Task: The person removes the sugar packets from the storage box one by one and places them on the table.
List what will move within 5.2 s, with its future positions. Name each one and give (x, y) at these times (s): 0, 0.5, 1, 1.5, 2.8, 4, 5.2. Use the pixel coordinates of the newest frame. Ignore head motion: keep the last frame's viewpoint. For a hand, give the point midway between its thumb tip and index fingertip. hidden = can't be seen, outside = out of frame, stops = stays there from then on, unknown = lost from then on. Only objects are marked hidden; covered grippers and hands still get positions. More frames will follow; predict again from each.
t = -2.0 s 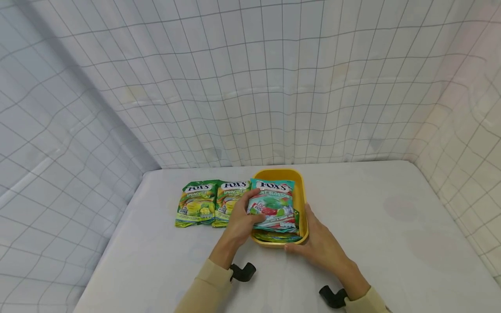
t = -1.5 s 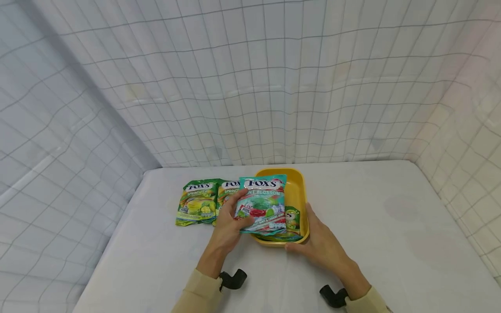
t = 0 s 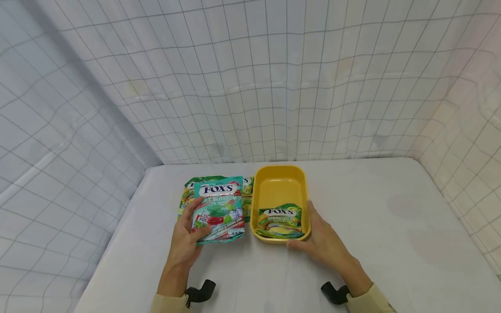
teal Fox's candy packet: (218, 210) (220, 227) (227, 238) (230, 240) stops
left hand: (201, 211) (203, 226) (210, 235) (214, 238) (208, 229) (238, 201) (264, 206)

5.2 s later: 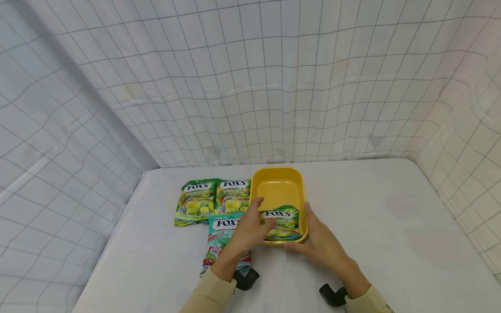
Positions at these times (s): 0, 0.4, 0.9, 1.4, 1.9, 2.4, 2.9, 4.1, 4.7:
green Fox's candy packet: (281, 223) (281, 223) (282, 223) (282, 217) (283, 217) (284, 214) (283, 217) (283, 215) (280, 210)
left hand: (262, 208) (264, 211) (270, 212) (263, 203) (265, 204) (274, 204) (277, 214) (276, 207) (272, 204)

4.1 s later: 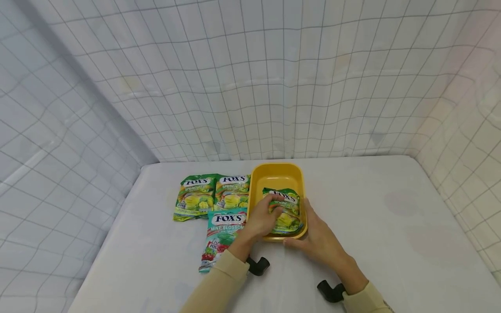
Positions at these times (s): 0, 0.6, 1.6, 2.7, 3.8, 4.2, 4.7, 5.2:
green Fox's candy packet: (283, 212) (280, 207) (259, 207) (220, 215) (185, 230) (181, 233) (178, 238) (181, 243)
left hand: (275, 203) (272, 201) (249, 202) (207, 210) (174, 223) (172, 226) (169, 231) (172, 235)

